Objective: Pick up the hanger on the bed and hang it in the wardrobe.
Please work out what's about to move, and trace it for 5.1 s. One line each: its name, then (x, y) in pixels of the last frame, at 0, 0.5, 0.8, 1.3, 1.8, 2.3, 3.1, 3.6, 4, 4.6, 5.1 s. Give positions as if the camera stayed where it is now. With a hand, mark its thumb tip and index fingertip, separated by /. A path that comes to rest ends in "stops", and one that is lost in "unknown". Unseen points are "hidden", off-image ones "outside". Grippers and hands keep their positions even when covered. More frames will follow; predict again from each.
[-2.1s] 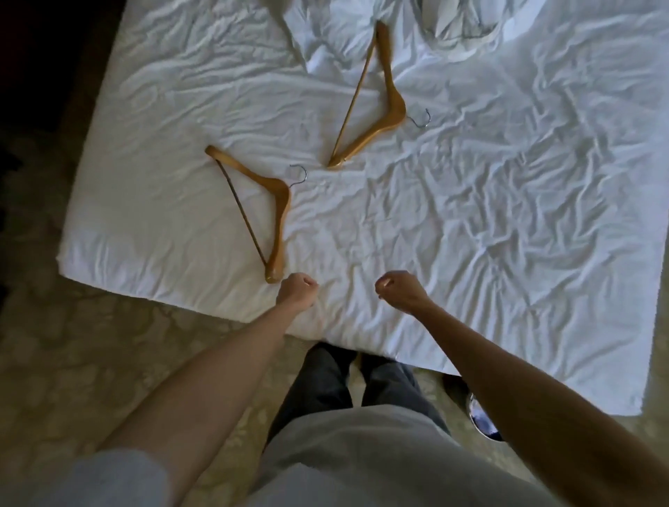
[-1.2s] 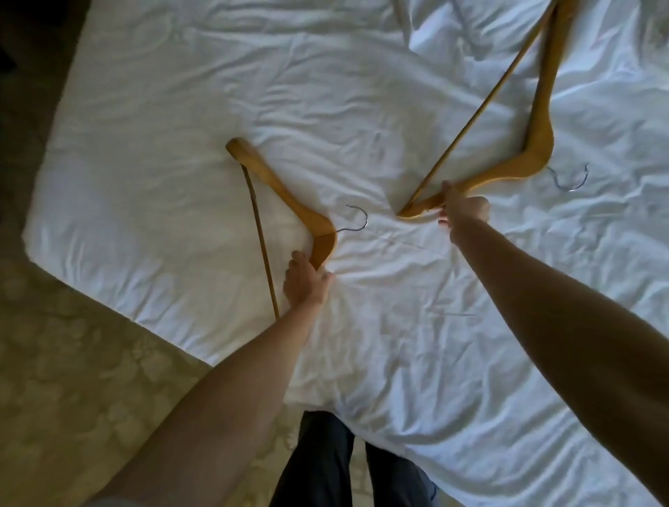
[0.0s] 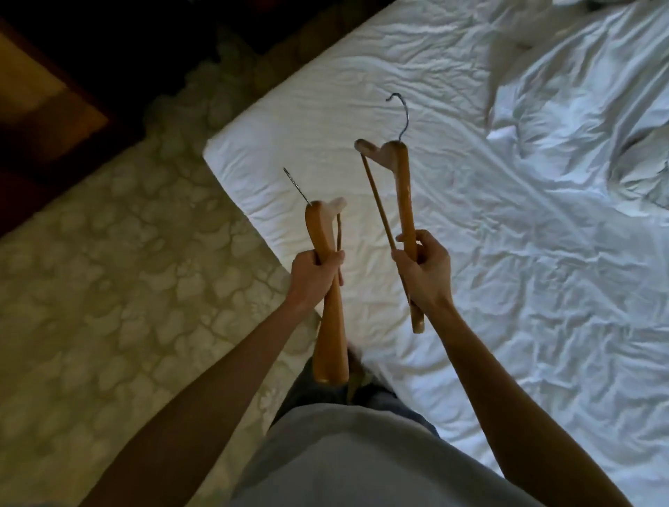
wide-shouldered wooden hanger: (323, 238) (89, 269) outside outside outside outside outside outside outside outside outside
slim wooden hanger: (402, 186) (80, 201) outside outside outside outside outside outside outside outside outside
left hand: (340, 252)/(340, 275) (113, 268)/(123, 286) outside outside outside outside outside outside outside outside outside
right hand: (398, 252)/(398, 244) (147, 248)/(148, 245) outside outside outside outside outside outside outside outside outside

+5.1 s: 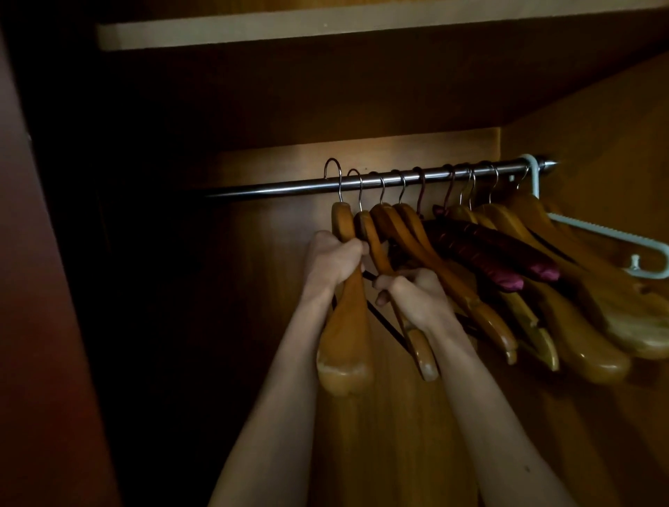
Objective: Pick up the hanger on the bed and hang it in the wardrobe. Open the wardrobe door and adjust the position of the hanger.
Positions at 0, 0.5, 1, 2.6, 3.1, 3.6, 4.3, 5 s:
wide-shouldered wooden hanger: (345, 230) (358, 245) (373, 377) (373, 377) (373, 377) (373, 377) hidden hidden
slim wooden hanger: (374, 246) (388, 248) (402, 399) (402, 399) (402, 399) (402, 399) hidden hidden
dark red sliding wardrobe door: (37, 335) (37, 335) (37, 335) outside outside outside outside outside
left hand: (362, 247)/(365, 258) (374, 259)/(380, 269) (363, 313)/(371, 321) unknown
right hand: (380, 282)/(376, 296) (386, 286)/(386, 283) (423, 344)/(422, 335) outside outside outside outside outside

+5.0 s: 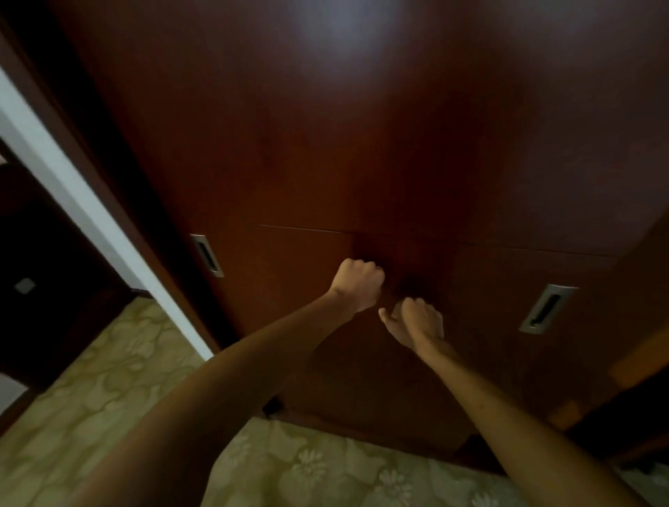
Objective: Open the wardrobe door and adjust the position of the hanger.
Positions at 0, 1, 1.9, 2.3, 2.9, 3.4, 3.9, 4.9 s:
dark red sliding wardrobe door: (429, 204) (581, 228) stops
dark red sliding wardrobe door: (199, 167) (228, 188) (304, 174) (347, 176) (410, 186) (443, 192) (453, 187) outside
left hand: (379, 279)/(373, 279) (215, 254)/(209, 261) (287, 263)/(270, 266) (326, 266)/(308, 272) (377, 280)/(362, 277) (403, 287)/(400, 282) (411, 286)/(410, 284) outside
right hand: (380, 307)/(395, 323) (279, 265)/(287, 284) (315, 270)/(327, 293) (352, 276)/(366, 299) (403, 283)/(419, 309) (409, 288)/(430, 310) (416, 284)/(424, 296) outside

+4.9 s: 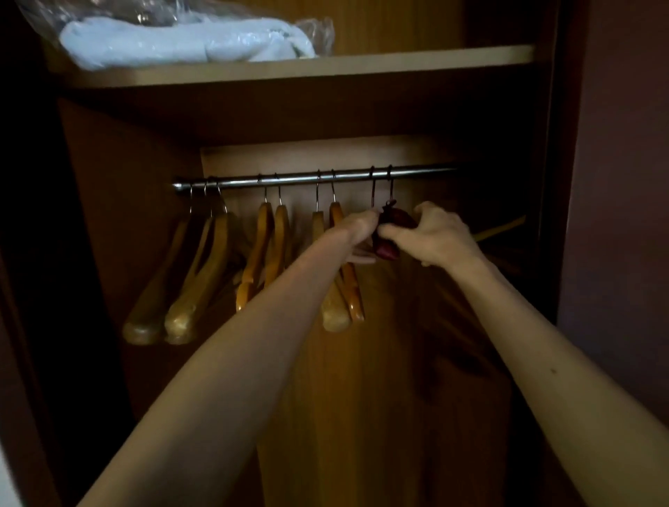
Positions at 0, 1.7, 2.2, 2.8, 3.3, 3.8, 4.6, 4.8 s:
red satin padded hanger: (398, 220) (364, 478) (350, 505) outside (387, 388) (391, 247) (378, 225) (378, 211)
red satin padded hanger: (380, 232) (355, 444) (349, 469) (392, 502) (449, 391) (430, 264) (411, 229) (414, 230)
left hand: (378, 209)/(379, 230) (329, 506)/(333, 494) (294, 469)/(287, 431) (376, 505)/outside (401, 381)/(400, 394) (394, 231)/(393, 244) (384, 212)/(391, 221) (382, 197)/(386, 208)
right hand: (379, 225)/(407, 220) (384, 488)/(385, 391) outside/(370, 488) outside/(371, 474) (433, 409)/(437, 410) (407, 248)/(403, 254) (395, 218)/(391, 226) (393, 218)/(395, 223)

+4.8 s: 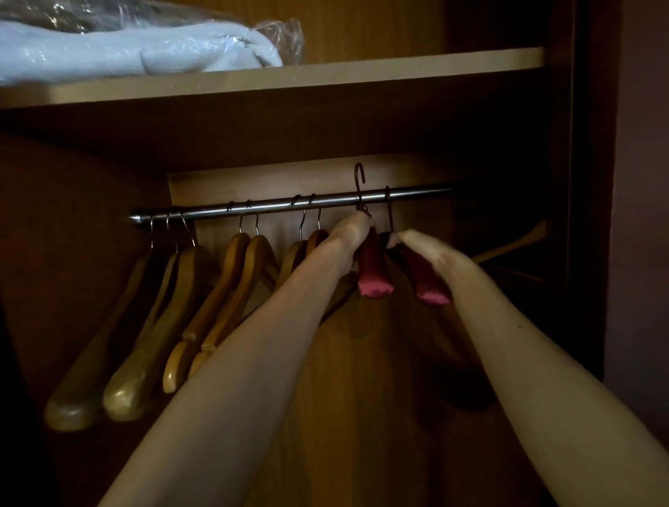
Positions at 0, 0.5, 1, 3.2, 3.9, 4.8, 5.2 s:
red satin padded hanger: (368, 243) (364, 256) (370, 256) stops
red satin padded hanger: (410, 259) (399, 244) (412, 251) stops
reddish-brown wooden hanger: (318, 240) (318, 240) (321, 259) outside outside (319, 425) (308, 297)
pale wide wooden hanger: (293, 259) (293, 259) (296, 276) outside outside (388, 424) (358, 295)
left hand: (372, 224)/(377, 235) (356, 228)/(353, 252) (283, 264)/(280, 287) outside outside (321, 443)/(333, 427) (312, 301)/(313, 294)
right hand: (385, 247)/(388, 252) (400, 254)/(415, 260) (290, 285)/(313, 284) outside outside (353, 457)/(361, 434) (338, 307)/(336, 314)

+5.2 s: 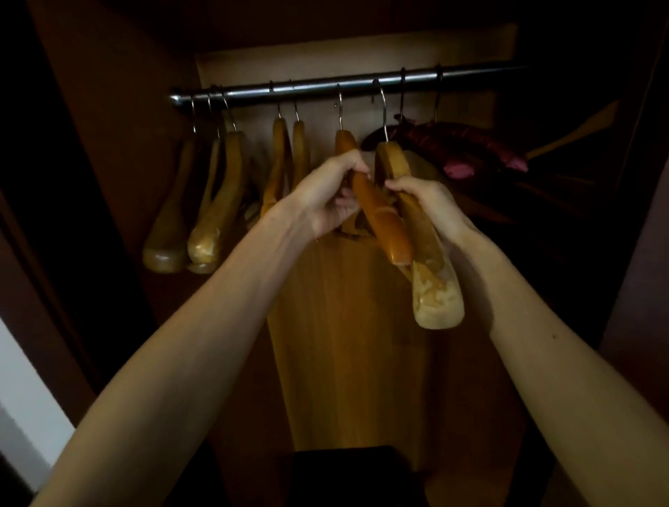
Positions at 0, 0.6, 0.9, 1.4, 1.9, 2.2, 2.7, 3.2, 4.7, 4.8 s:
reddish-brown wooden hanger: (358, 178) (346, 134) (348, 156) stops
pale wide wooden hanger: (402, 180) (379, 132) (384, 149) (376, 160) stops
wooden hanger with metal clips: (300, 152) (300, 152) (300, 152) (300, 152) (300, 152) (295, 148) (297, 149) (300, 174) (375, 413) (374, 414)
notched honey-colored wooden hanger: (278, 155) (278, 155) (278, 155) (278, 155) (278, 155) (289, 154) (296, 148) (297, 178) (388, 380) (390, 383)
left hand: (368, 173)/(368, 168) (355, 130)/(358, 134) (358, 152)/(363, 157) (340, 134)/(330, 154) (300, 166)/(287, 171) (311, 148)/(303, 169) (302, 137)/(300, 154) (303, 165)/(305, 185) (356, 430)/(347, 415) (387, 460)/(381, 440)
right hand: (390, 181)/(383, 195) (363, 118)/(356, 133) (370, 140)/(366, 156) (373, 167)/(396, 161) (271, 195)/(300, 160) (260, 198)/(280, 195) (285, 154)/(288, 174) (290, 169)/(291, 185) (357, 438)/(376, 431) (357, 432)/(372, 426)

